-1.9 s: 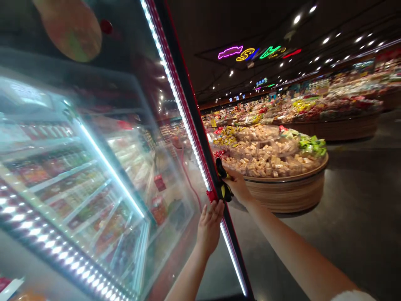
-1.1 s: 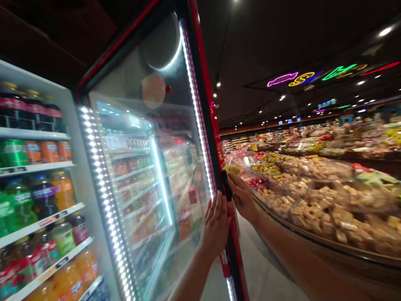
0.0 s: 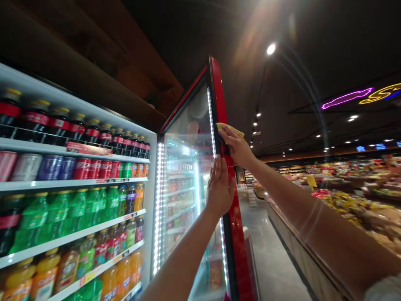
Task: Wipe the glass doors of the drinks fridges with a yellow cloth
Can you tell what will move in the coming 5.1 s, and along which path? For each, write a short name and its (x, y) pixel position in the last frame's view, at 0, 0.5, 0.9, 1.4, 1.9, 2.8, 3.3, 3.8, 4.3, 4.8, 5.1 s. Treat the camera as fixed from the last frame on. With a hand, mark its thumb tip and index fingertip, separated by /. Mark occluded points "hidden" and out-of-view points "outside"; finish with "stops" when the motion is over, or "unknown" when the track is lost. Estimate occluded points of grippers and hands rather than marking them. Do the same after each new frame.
yellow and black cloth: (227, 133) (207, 107) (188, 146) (106, 181) (8, 195) outside outside outside outside outside outside
red-framed Coca-Cola glass fridge door: (191, 242) (185, 245) (175, 261) outside outside (77, 261) (62, 268) (68, 266) stops
left hand: (231, 180)/(225, 158) (218, 181)/(208, 157) (189, 190)/(180, 162) (107, 233)/(62, 192) outside outside outside outside outside outside outside
right hand: (227, 144)/(216, 131) (207, 120)/(198, 107) (190, 154)/(182, 141) (101, 189)/(95, 166) (28, 204)/outside outside outside outside outside outside outside

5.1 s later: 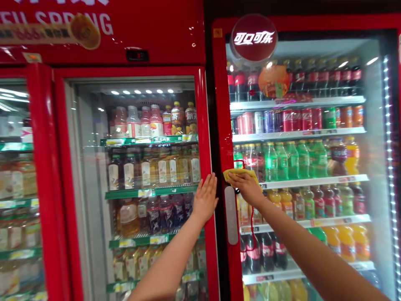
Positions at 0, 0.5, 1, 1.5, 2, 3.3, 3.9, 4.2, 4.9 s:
yellow and black cloth: (240, 177) (221, 156) (194, 119) (189, 89) (180, 95) (167, 111) (165, 97) (141, 107) (135, 109)
left hand: (217, 198)/(217, 177) (199, 174)/(199, 157) (173, 145)/(171, 128) (164, 134)/(163, 120) (165, 136)/(164, 120) (123, 129)/(126, 114) (117, 128)/(118, 114) (115, 129)/(118, 116) (93, 146)/(99, 134)
right hand: (238, 185)/(226, 181) (222, 156)/(213, 147) (187, 128)/(183, 118) (182, 99)/(181, 88) (177, 104)/(171, 93) (163, 119)/(158, 108) (151, 102)/(150, 92) (134, 116)/(131, 107) (121, 113)/(120, 101)

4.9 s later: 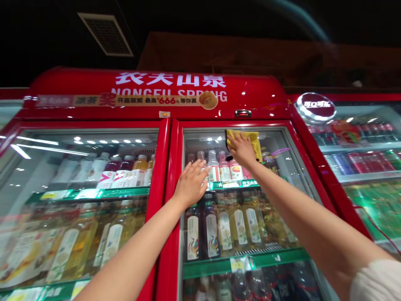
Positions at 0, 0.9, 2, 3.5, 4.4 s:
yellow and black cloth: (244, 144) (232, 142) (204, 160) (189, 142) (192, 174)
left hand: (205, 180)/(210, 168) (196, 189)/(203, 178) (179, 191)/(183, 171) (177, 208)/(178, 185) (179, 217)/(175, 193)
right hand: (229, 148)/(226, 139) (216, 144)/(214, 133) (192, 174)/(181, 168) (180, 143)/(169, 137) (184, 183)/(170, 179)

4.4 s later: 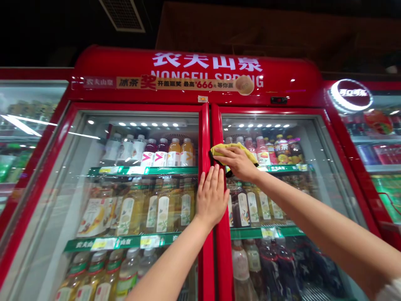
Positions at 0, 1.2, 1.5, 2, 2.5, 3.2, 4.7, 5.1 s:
yellow and black cloth: (233, 154) (236, 123) (240, 146) (246, 161) (253, 155) (275, 149) (301, 149) (301, 147)
left hand: (227, 188)/(223, 168) (217, 166)/(221, 151) (219, 165)/(220, 151) (223, 170)/(226, 153) (223, 172)/(227, 154) (239, 170)/(243, 151) (264, 170)/(263, 153) (270, 172)/(272, 155)
right hand: (226, 162)/(213, 157) (224, 127)/(215, 118) (227, 155)/(218, 146) (235, 168)/(225, 158) (242, 159)/(234, 147) (259, 155)/(250, 148) (286, 151)/(280, 139) (291, 150)/(282, 138)

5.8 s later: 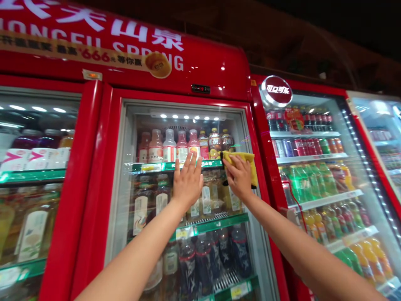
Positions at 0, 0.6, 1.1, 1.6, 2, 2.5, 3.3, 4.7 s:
yellow and black cloth: (239, 166) (239, 161) (243, 154) (256, 149) (263, 183) (260, 178) (230, 194) (191, 203)
left hand: (202, 175)/(203, 156) (211, 172)/(214, 154) (220, 171)/(221, 154) (219, 178)/(221, 160) (222, 191)/(226, 172) (213, 195)/(216, 175) (194, 212)/(195, 189) (142, 222)/(150, 197)
right hand: (228, 165)/(221, 156) (232, 163)/(221, 152) (238, 157)/(227, 147) (249, 150)/(244, 139) (257, 183)/(247, 169) (250, 183)/(239, 173) (221, 202)/(210, 191) (179, 207)/(165, 196)

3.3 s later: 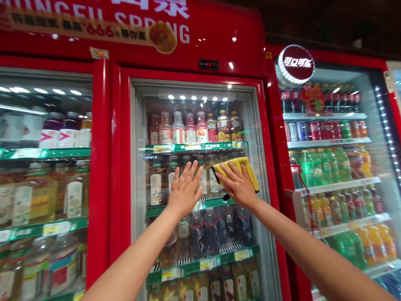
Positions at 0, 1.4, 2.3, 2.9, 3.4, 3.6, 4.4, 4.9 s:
yellow and black cloth: (236, 173) (199, 179) (167, 182) (157, 189) (160, 213) (157, 190) (162, 203) (176, 194)
left hand: (202, 187)/(203, 167) (157, 192)/(162, 171) (130, 206)/(124, 180) (124, 217)/(120, 189) (122, 229)/(114, 202) (122, 231)/(114, 205) (130, 230)/(121, 206) (141, 221)/(133, 200)
right hand: (227, 180)/(217, 170) (188, 182)/(176, 172) (151, 189)/(141, 180) (140, 197)/(127, 190) (144, 223)/(128, 219) (142, 203)/(129, 194) (153, 211)/(139, 198) (169, 200)/(157, 185)

